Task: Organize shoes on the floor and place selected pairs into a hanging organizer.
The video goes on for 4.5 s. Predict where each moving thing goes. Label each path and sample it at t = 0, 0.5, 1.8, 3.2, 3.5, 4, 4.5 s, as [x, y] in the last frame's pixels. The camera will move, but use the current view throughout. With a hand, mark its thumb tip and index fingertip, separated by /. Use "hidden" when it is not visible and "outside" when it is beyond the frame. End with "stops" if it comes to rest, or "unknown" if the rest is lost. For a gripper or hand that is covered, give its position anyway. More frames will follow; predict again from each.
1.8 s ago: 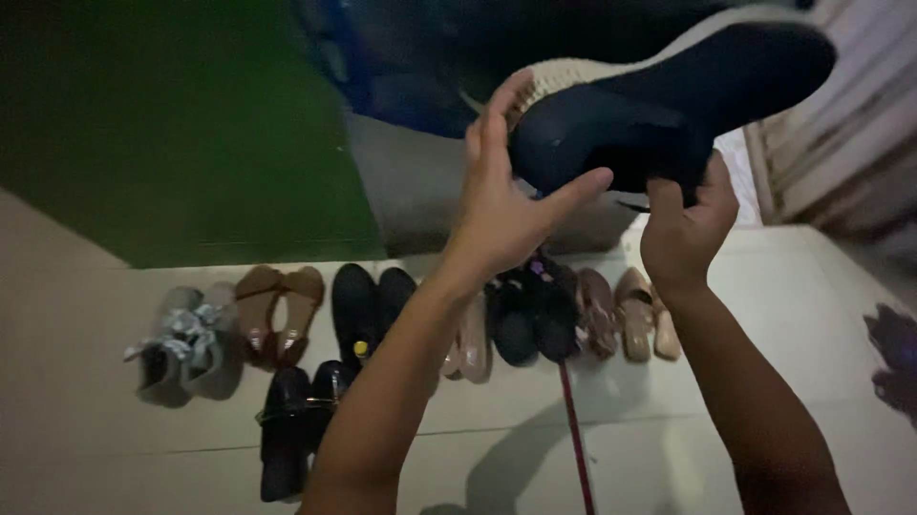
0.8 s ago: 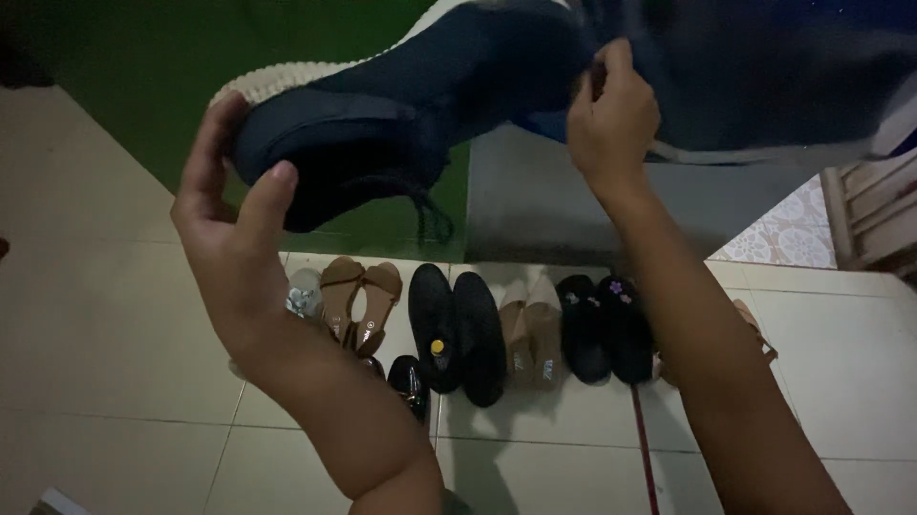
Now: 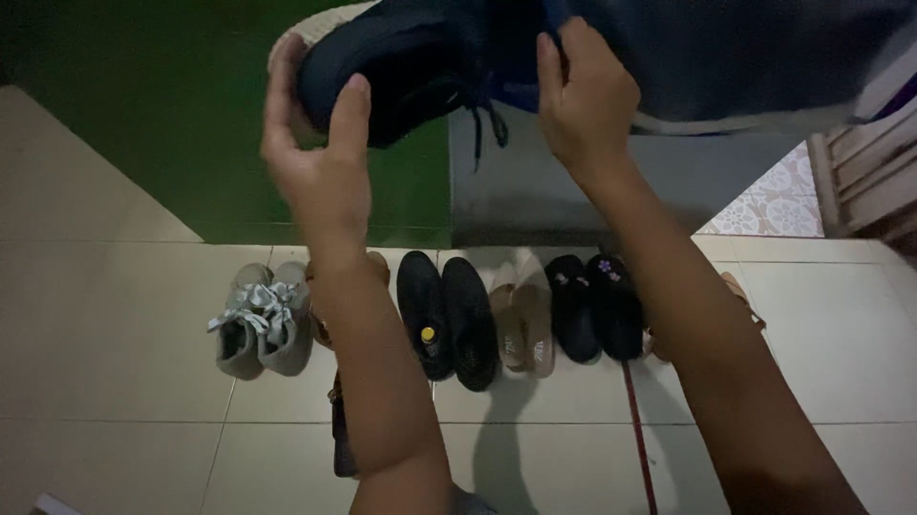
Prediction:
navy sneaker with white sole: [466, 50] [511, 44] [658, 62] [690, 62] [653, 58] [606, 60] [606, 60]
blue hanging shoe organizer: [709, 60] [719, 61] [742, 61] [734, 55] [721, 60] [675, 64] [656, 78]
left hand: [358, 90]/[300, 43] [396, 88]/[362, 34] [515, 17]/[524, 20] [503, 52]/[468, 71] [510, 59]/[482, 74] [461, 88]/[440, 80] [457, 128]/[451, 80]
right hand: [544, 38]/[560, 66] [540, 39]/[556, 68] [552, 71]/[563, 67] [548, 107]/[586, 4] [532, 80]/[525, 45] [530, 141]/[543, 96] [600, 156]/[619, 116]

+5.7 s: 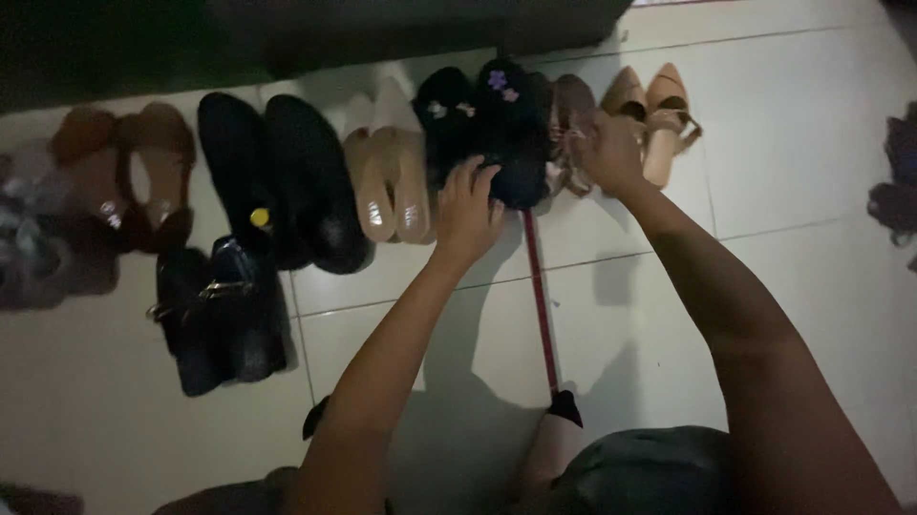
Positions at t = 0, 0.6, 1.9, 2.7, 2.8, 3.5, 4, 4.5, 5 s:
beige pointed mule with clear heel: [404, 160] [404, 160] [421, 89] [456, 46] [451, 50] [416, 145] [402, 130] [397, 136] [397, 136]
plain black shoe: [315, 183] [315, 183] [315, 183] [315, 183] [315, 183] [315, 183] [315, 183] [315, 183] [302, 157]
left hand: [498, 206]/[495, 165] [406, 174]/[384, 166] [441, 121]/[370, 96] [412, 56]/[402, 56] [395, 56]/[399, 63] [415, 161]/[410, 151] [324, 175]/[296, 155] [328, 190]/[281, 174] [318, 165]/[281, 169]
right hand: [577, 139]/[583, 123] [446, 219]/[448, 199] [471, 155]/[507, 104] [512, 116]/[547, 55] [507, 118]/[537, 56] [428, 190]/[446, 205] [420, 193]/[432, 202] [367, 255]/[346, 217] [358, 234]/[361, 205]

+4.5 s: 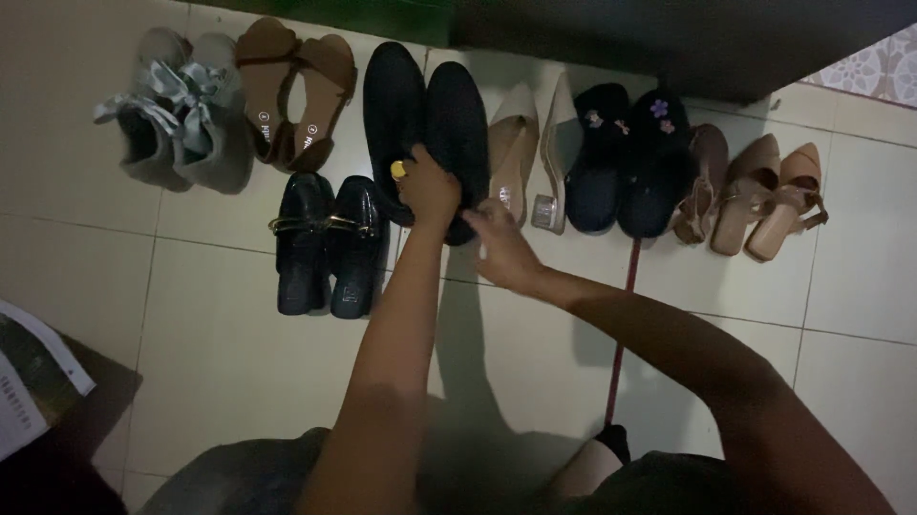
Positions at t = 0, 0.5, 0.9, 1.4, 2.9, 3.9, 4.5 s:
plain black shoe: [457, 143] [463, 140] [541, 118] outside hidden hidden hidden
left hand: [449, 175]/[414, 145] [454, 149]/[416, 141] [479, 72]/[468, 82] outside unknown
right hand: [472, 251]/[467, 208] [476, 228]/[487, 202] [642, 208]/[647, 174] outside unknown

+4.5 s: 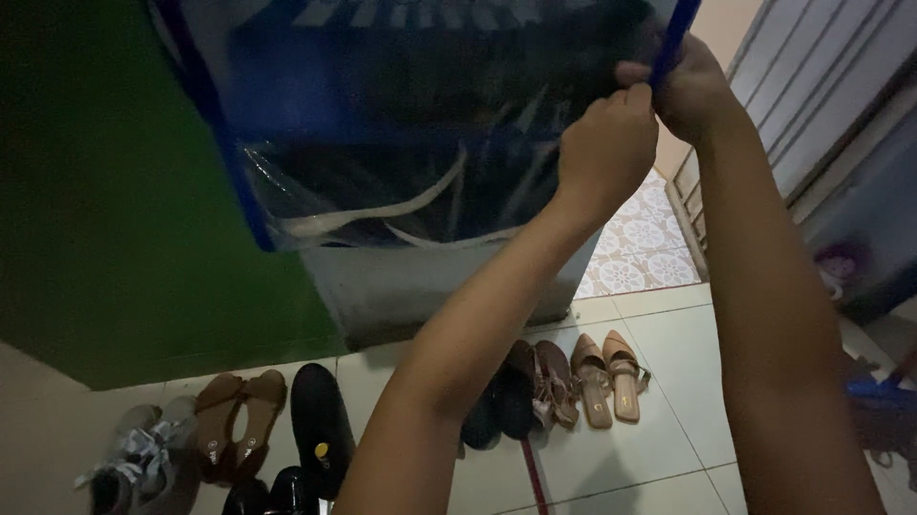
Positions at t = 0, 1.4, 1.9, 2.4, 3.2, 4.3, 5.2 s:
blue hanging shoe organizer: [423, 100] hidden hidden [529, 116] [529, 116] [509, 93] [446, 117]
black shoe with yellow sticker: [321, 429] [321, 429] [274, 370] [279, 351] hidden hidden outside
left hand: [640, 110]/[639, 108] [299, 339]/[291, 327] [323, 397]/[306, 389] [288, 355]/[256, 372] [260, 438]/[196, 329] [167, 324]/outside [176, 311]/[86, 283]
right hand: [620, 67]/[629, 54] [390, 365]/[388, 355] [344, 399]/[352, 396] [384, 361]/[380, 345] [338, 238]/[333, 221] [283, 78]/[285, 38] [314, 259]/[324, 259]

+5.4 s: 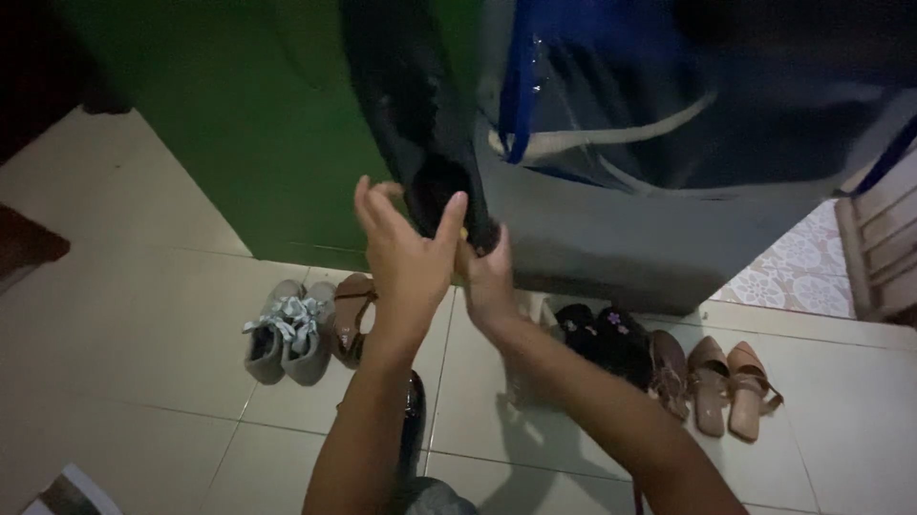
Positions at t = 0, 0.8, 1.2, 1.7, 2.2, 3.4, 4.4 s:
blue hanging shoe organizer: [702, 86] [702, 86] [749, 86] [769, 90] [791, 96] [831, 82] [808, 93]
black shoe with yellow sticker: [418, 122] [410, 104] [499, 86] [508, 27] [489, 7] outside [706, 21]
left hand: [459, 199]/[392, 185] [431, 228]/[407, 212] [480, 227]/[468, 202] [458, 140]/[473, 108] [405, 65]/[410, 40] outside outside
right hand: [453, 231]/[465, 217] [571, 64]/[571, 17] [573, 23]/[586, 18] outside [603, 13]/outside [608, 37]/outside [611, 40]/[620, 15]

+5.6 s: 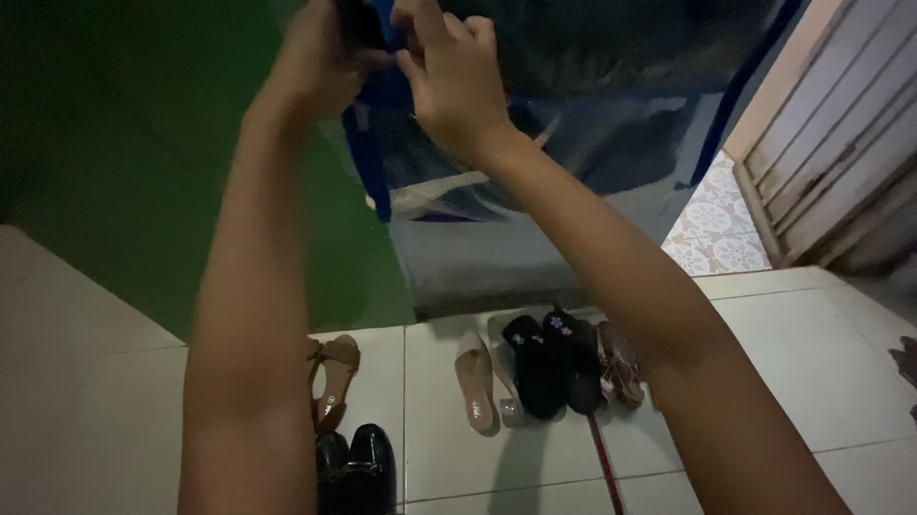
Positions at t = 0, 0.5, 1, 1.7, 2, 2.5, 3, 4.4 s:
blue hanging shoe organizer: [559, 86] [553, 98] [551, 62] [551, 62] [551, 62] hidden hidden hidden
black shoe with yellow sticker: [502, 36] [373, 39] [455, 44] [455, 44] hidden hidden hidden hidden
left hand: [365, 56]/[375, 12] [301, 48]/[318, 54] [364, 103]/[318, 69] [411, 176]/[340, 148] [562, 296]/[557, 278] [531, 381]/[525, 355] [537, 407]/[532, 371] [496, 363]/[468, 336]
right hand: [404, 50]/[396, 0] [389, 54]/[387, 1] [465, 143]/[482, 89] [704, 189]/[748, 174] [713, 250]/[727, 247] [635, 379]/[640, 372] [590, 368]/[585, 357] [548, 412]/[541, 386]

